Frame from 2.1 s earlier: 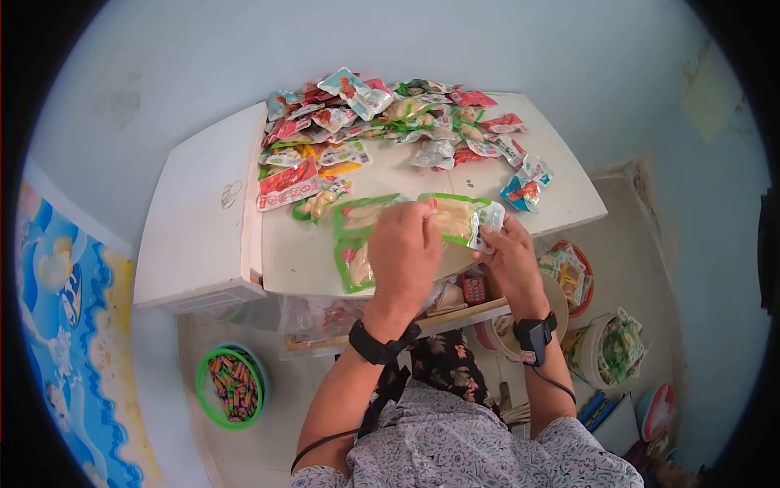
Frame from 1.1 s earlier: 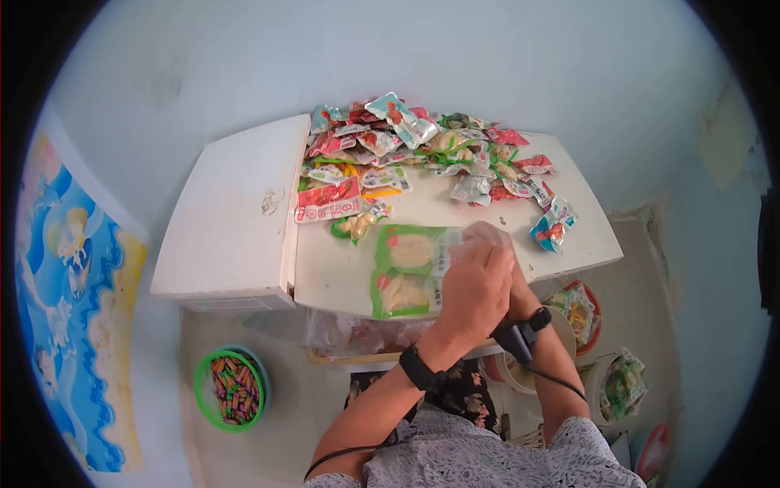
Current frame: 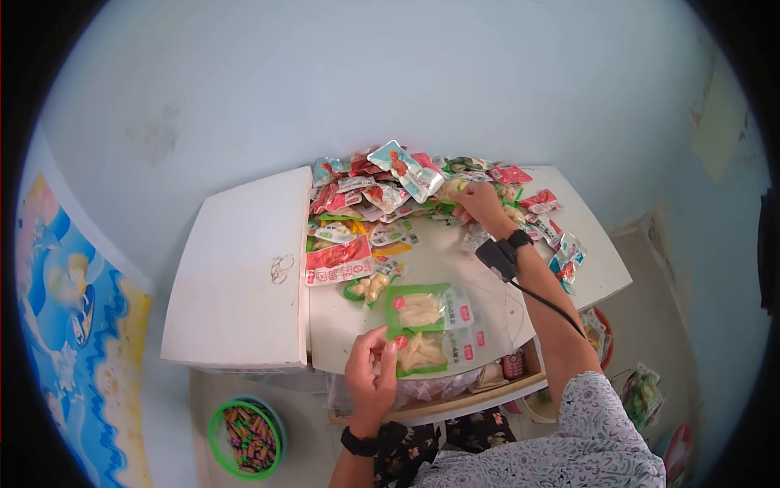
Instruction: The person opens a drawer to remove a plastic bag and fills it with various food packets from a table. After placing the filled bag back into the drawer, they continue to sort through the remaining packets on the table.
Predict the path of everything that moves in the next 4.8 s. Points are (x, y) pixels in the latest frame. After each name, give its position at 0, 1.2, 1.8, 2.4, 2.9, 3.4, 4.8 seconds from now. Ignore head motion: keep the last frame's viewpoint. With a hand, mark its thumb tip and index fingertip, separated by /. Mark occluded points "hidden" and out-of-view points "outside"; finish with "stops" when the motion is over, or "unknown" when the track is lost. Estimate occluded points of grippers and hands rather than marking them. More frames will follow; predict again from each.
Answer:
green-edged snack packet: (456, 190) (507, 409) (532, 327) (484, 326) (457, 348) (435, 361) (437, 350)
left hand: (390, 348)/(384, 331) (489, 414)/(485, 390) (511, 335)/(497, 326) (525, 331)/(523, 328) (460, 363)/(431, 322) (445, 368)/(396, 320) (440, 363)/(415, 327)
right hand: (452, 193)/(458, 204) (523, 394)/(519, 383) (552, 322)/(547, 315) (509, 323)/(497, 311) (482, 332)/(479, 323) (461, 346)/(460, 346) (472, 316)/(480, 262)

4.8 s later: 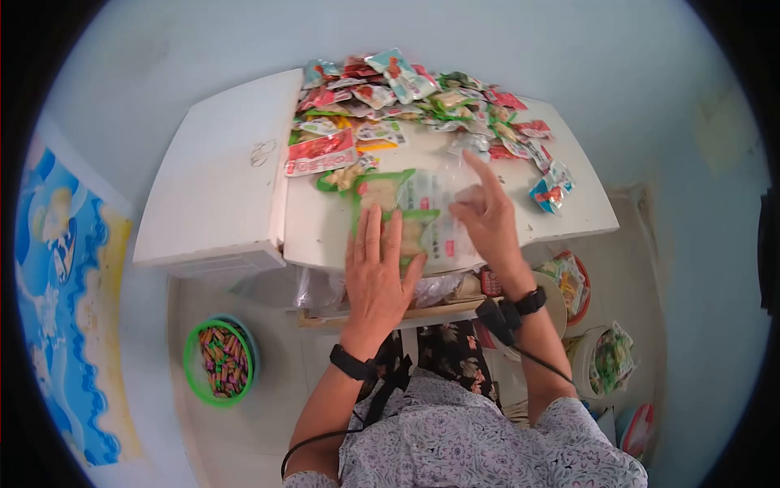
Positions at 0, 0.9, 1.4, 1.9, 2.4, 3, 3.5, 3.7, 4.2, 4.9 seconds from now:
clear zip bag of green packets: (412, 217) (428, 175) (413, 166) (405, 175) (388, 170) (399, 174) (424, 194) (414, 193) stops
left hand: (417, 257)/(394, 211) (424, 220)/(400, 188) (407, 219)/(405, 190) (406, 241)/(418, 206) (415, 242)/(407, 214) (409, 221)/(399, 204) (411, 247)/(410, 223) (403, 245)/(401, 213) (416, 234)/(401, 198) (413, 231)/(399, 200)
right hand: (455, 209)/(467, 153) (479, 186)/(502, 117) (448, 197)/(457, 163) (444, 202)/(459, 184) (458, 187)/(447, 174) (428, 238)/(452, 176) (450, 252)/(442, 218) (445, 242)/(441, 208) (438, 234)/(434, 199) (469, 163)/(448, 154)

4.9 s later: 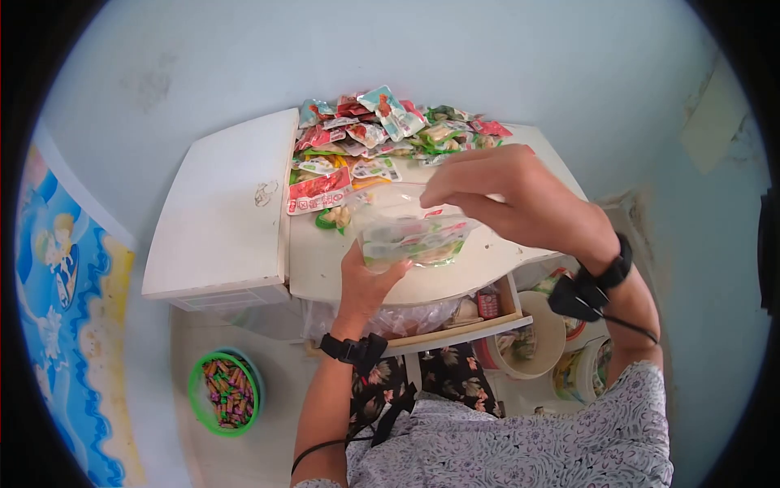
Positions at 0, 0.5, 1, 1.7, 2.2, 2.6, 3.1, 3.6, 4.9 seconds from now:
clear zip bag of green packets: (412, 229) (406, 228) (410, 232) (413, 228) (413, 231) (410, 233) (404, 234) (398, 218) (410, 217)
left hand: (410, 262)/(396, 234) (405, 261)/(388, 233) (406, 262)/(387, 232) (406, 265)/(394, 234) (409, 264)/(397, 235) (406, 267)/(393, 236) (406, 264)/(396, 232) (399, 249)/(382, 220) (402, 239)/(390, 217)
right hand: (456, 202)/(438, 195) (431, 204)/(424, 201) (439, 209)/(439, 211) (441, 212)/(453, 213) (448, 210)/(457, 207) (438, 218)/(441, 216) (437, 213)/(446, 210) (451, 215)/(481, 200) (438, 242)/(430, 207)

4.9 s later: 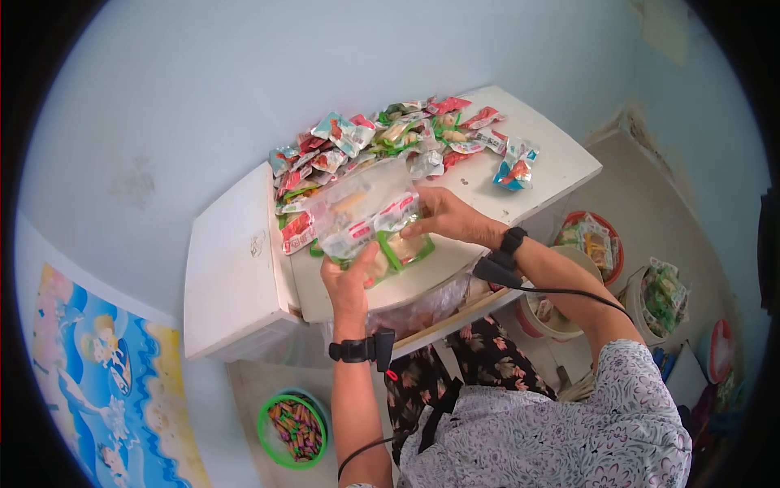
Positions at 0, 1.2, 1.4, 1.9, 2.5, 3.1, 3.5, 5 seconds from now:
clear zip bag of green packets: (372, 222) (368, 214) (373, 217) (379, 228) (392, 238) (382, 246) (407, 235) hidden
left hand: (370, 244)/(355, 229) (328, 212)/(320, 216) (324, 210)/(303, 200) (330, 226)/(329, 212) (380, 245)/(361, 206) (373, 259)/(361, 240) (380, 269)/(370, 249) (354, 263)/(338, 257)
right hand: (404, 235)/(388, 206) (394, 163)/(394, 179) (392, 164)/(403, 184) (406, 193)/(409, 185) (409, 203)/(405, 206) (382, 237)/(380, 221) (407, 214)/(420, 202) (540, 324)/(536, 325)

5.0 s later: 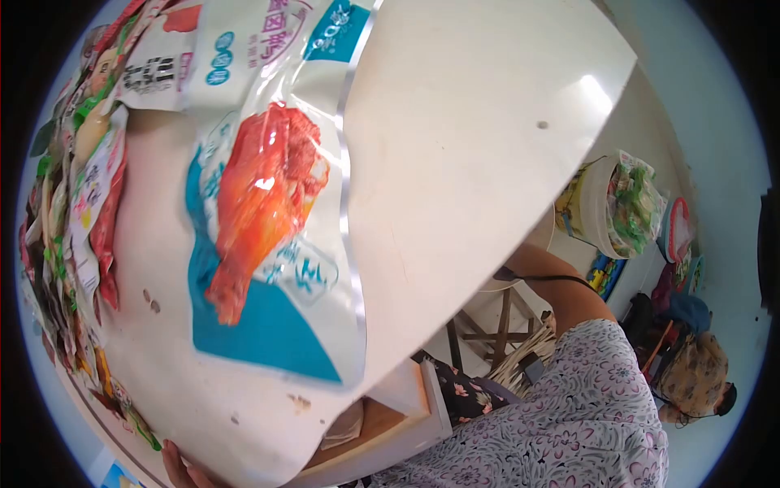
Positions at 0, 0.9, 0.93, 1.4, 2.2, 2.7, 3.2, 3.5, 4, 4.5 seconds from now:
empty clear zip bag: hidden hidden hidden hidden hidden hidden hidden (260, 482) (259, 487) outside
left hand: (186, 463)/(167, 448) (187, 463)/(159, 442) (188, 464)/(159, 443) outside/(169, 473) outside (254, 471)/(233, 471) (267, 484)/(262, 486) (281, 487)/outside (278, 487)/outside (270, 484)/(257, 475)
right hand: (462, 236)/(457, 236) (489, 239)/(486, 232) (492, 243)/(488, 234) (486, 452)/(473, 442) outside (330, 483)/outside (331, 482)/outside outside outside outside

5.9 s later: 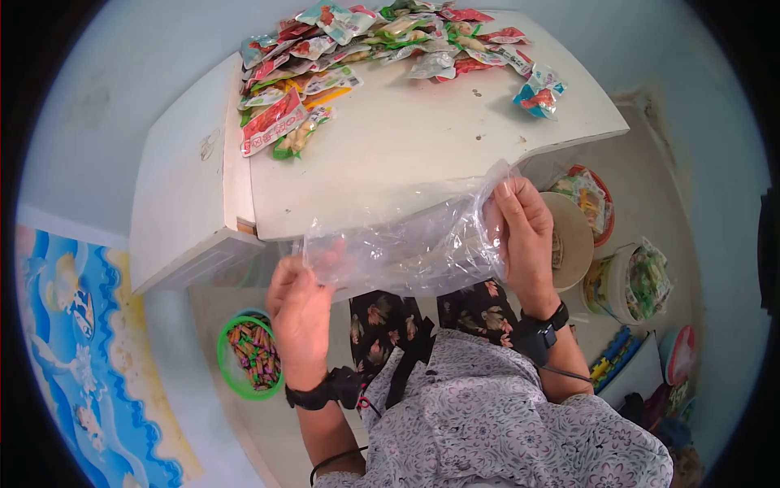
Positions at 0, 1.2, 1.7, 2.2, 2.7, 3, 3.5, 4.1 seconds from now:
empty clear zip bag: (408, 242) (365, 189) (334, 183) (331, 166) (319, 172) stops
blue and silver duck leg packet: (539, 91) (539, 91) (539, 91) (539, 91) (539, 91) (541, 92) (554, 98) (473, 137)
left hand: (314, 274)/(318, 266) (399, 215)/(381, 199) (343, 213)/(334, 213) (354, 186)/(344, 176) (352, 181)/(346, 175) stops
right hand: (507, 183)/(492, 198) (424, 161)/(402, 178) (396, 186)/(411, 143) (399, 166)/(411, 130) (553, 101)/(557, 92) (539, 116)/(536, 92) (566, 108)/(563, 91) (497, 153)/(505, 144)

